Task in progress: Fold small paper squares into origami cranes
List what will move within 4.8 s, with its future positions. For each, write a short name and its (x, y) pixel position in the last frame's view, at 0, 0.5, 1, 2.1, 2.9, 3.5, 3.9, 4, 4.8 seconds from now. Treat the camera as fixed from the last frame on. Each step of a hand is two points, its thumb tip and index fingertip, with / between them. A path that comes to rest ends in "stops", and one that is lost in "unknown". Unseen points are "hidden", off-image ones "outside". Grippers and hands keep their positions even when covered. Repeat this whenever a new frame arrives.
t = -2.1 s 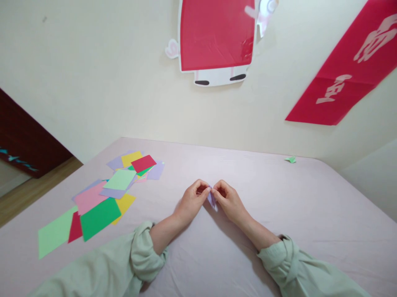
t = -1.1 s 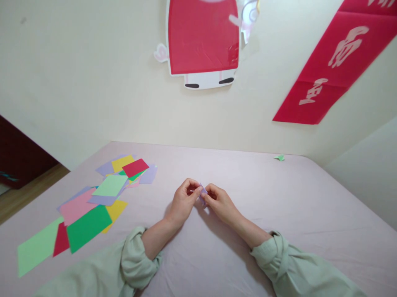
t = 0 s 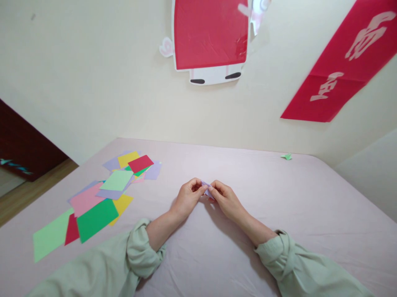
small purple folded origami paper: (207, 190) (208, 191) (207, 186) (205, 189) (207, 188) (198, 181) (205, 189) (204, 189) (205, 184)
left hand: (208, 186)/(204, 190) (210, 189)/(205, 193) (209, 187)/(205, 187) (209, 185)/(204, 190) (207, 182)/(203, 189) (197, 174)/(194, 182) (209, 185)/(206, 189) (208, 184)/(206, 188) (210, 185)/(202, 193)

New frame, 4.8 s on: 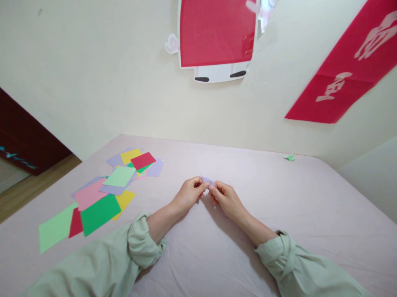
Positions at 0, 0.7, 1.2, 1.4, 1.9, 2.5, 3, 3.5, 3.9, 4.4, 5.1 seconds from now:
right hand: (209, 185)/(212, 197) (213, 183)/(216, 191) (213, 184)/(214, 185) (213, 185)/(216, 185) (212, 186)/(216, 187) (214, 183)/(215, 186) (211, 186)/(212, 187) stops

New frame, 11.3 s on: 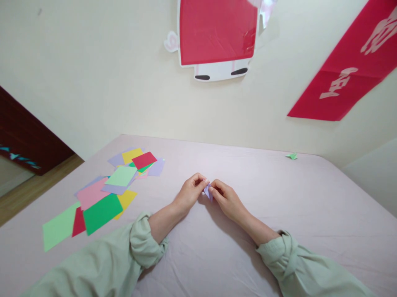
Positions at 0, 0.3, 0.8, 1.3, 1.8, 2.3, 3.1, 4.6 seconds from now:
left hand: (210, 181)/(207, 185) (206, 177)/(204, 182) (212, 185)/(207, 186) (212, 187)/(209, 189) (213, 187)/(210, 192) (213, 188)/(209, 194) stops
right hand: (210, 189)/(213, 196) (210, 189)/(212, 197) (213, 185)/(214, 192) (213, 185)/(214, 190) stops

